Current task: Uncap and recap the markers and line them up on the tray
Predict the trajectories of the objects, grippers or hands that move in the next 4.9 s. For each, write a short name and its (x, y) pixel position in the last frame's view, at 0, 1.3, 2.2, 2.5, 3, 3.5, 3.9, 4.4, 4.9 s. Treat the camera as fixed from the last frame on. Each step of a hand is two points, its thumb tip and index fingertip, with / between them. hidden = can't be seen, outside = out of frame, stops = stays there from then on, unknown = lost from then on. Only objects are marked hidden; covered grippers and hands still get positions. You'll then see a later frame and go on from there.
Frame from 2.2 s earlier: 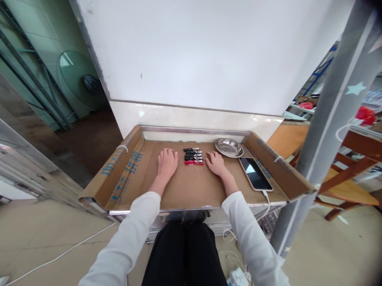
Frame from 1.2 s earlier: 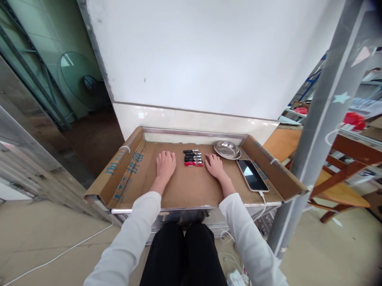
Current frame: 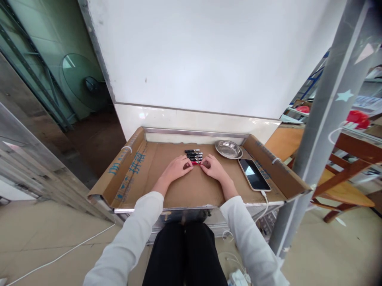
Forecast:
red marker: (195, 164) (195, 164) (195, 164) (195, 164) (193, 165) (192, 158) (192, 158) (189, 156) (172, 155)
left hand: (192, 168)/(191, 168) (191, 162)/(191, 161) (192, 164)/(192, 161) (192, 164)/(193, 162) (194, 168)/(194, 164) (191, 161)/(193, 157) (190, 160)/(192, 156) (188, 159)/(191, 153) (173, 156)/(176, 154)
right hand: (203, 166)/(202, 165) (200, 161)/(198, 161) (195, 165)/(192, 164) (195, 164)/(192, 161) (203, 157)/(199, 155) (208, 155)/(204, 154) (206, 156)/(203, 154) (200, 163)/(199, 147) (206, 161)/(202, 162)

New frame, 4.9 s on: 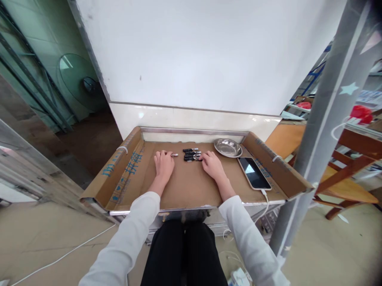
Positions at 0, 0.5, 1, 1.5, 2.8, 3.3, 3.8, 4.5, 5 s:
black marker: (192, 159) (192, 159) (192, 159) (192, 159) (190, 164) (186, 162) (188, 158) (174, 159) (171, 159)
left hand: (171, 156)/(174, 154) (186, 163)/(191, 162) (187, 162)/(188, 163) (188, 164)/(189, 164) (191, 164)/(192, 162) (192, 163)/(189, 162) (190, 161)/(189, 160) (179, 161)/(179, 159) (175, 160)/(176, 158)
right hand: (204, 160)/(200, 161) (204, 161)/(200, 162) (200, 163)/(199, 163) (197, 164)/(195, 164) (203, 154)/(199, 154) (200, 157)/(197, 157) (199, 157)/(196, 157) (202, 160)/(194, 157) (203, 159)/(198, 160)

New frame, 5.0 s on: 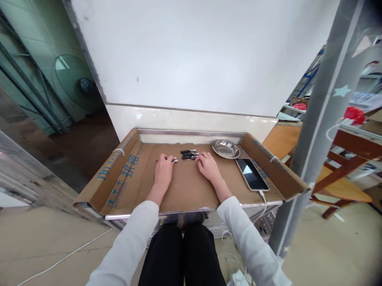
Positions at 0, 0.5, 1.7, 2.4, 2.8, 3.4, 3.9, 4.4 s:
black marker: (190, 157) (190, 157) (190, 157) (191, 163) (189, 160) (177, 160) (170, 161) (167, 162)
left hand: (173, 162)/(173, 160) (182, 162)/(185, 159) (191, 162)/(193, 160) (192, 165)/(191, 162) (190, 162)/(190, 160) (178, 162)/(180, 158) (171, 163)/(172, 157) (185, 160)/(186, 159)
right hand: (201, 161)/(196, 162) (201, 161)/(198, 160) (195, 163)/(192, 161) (205, 157)/(203, 157) (203, 158)/(200, 158) (199, 162)/(194, 153) (200, 162)/(196, 156) (196, 161)/(196, 160)

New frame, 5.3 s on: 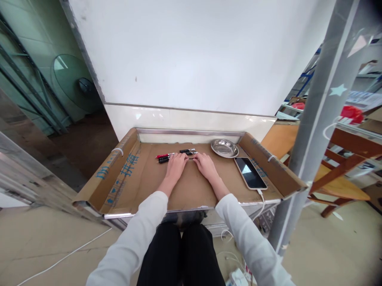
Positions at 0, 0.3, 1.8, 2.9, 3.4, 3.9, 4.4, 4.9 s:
black marker: (189, 153) (189, 153) (187, 159) (167, 162) (164, 164) stops
left hand: (188, 159)/(187, 160) (188, 160)/(187, 160) (190, 160)/(188, 159) (168, 165)/(172, 160) (179, 171)/(180, 171) (188, 159)/(190, 159) (190, 158)/(192, 158) (189, 157)/(193, 149)
right hand: (195, 159)/(194, 160) (196, 159)/(194, 159) (202, 156)/(200, 157) (200, 159)/(197, 151) (199, 158)/(197, 156) (197, 158)/(195, 158) (196, 158)/(193, 158) (199, 156)/(197, 156)

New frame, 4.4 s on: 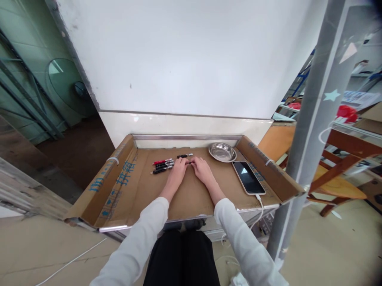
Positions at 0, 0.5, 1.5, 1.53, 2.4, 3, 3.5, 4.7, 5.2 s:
black marker: (184, 156) (185, 155) (182, 167) (181, 167) (163, 173) (161, 175) (167, 170) (187, 167) (190, 161)
left hand: (187, 164)/(189, 164) (186, 162)/(190, 154) (184, 169)/(188, 166) (183, 170)/(187, 167) (165, 174)/(169, 170) (179, 177)/(184, 177) (168, 175)/(168, 169) (188, 169)/(188, 165) (191, 166)/(190, 157)
right hand: (194, 164)/(191, 163) (197, 162)/(194, 162) (198, 168)/(196, 168) (198, 169)/(195, 169) (193, 177)/(190, 170) (193, 176)/(191, 169) (193, 175)/(191, 169) (193, 165)/(193, 165) (197, 163)/(195, 160)

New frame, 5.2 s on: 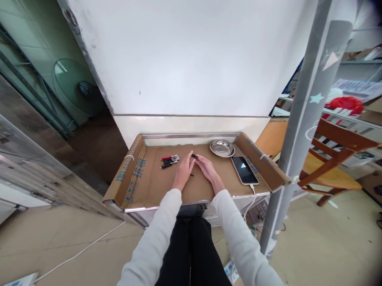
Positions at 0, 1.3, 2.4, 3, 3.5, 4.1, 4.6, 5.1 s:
black marker: (168, 165) (168, 165) (168, 165) (168, 165) (168, 165) (168, 166) (184, 164) (187, 156)
left hand: (194, 161)/(193, 153) (185, 167)/(187, 164) (190, 167)/(195, 165) (188, 163)/(191, 159) (188, 159)/(190, 157) (168, 169)/(168, 165) (188, 165)/(187, 159) (178, 150)/(177, 145)
right hand: (199, 158)/(197, 156) (191, 168)/(189, 167) (198, 168)/(195, 167) (196, 163)/(193, 161) (200, 161)/(196, 159) (200, 158)/(197, 157) (191, 163)/(189, 161) (196, 161)/(194, 159)

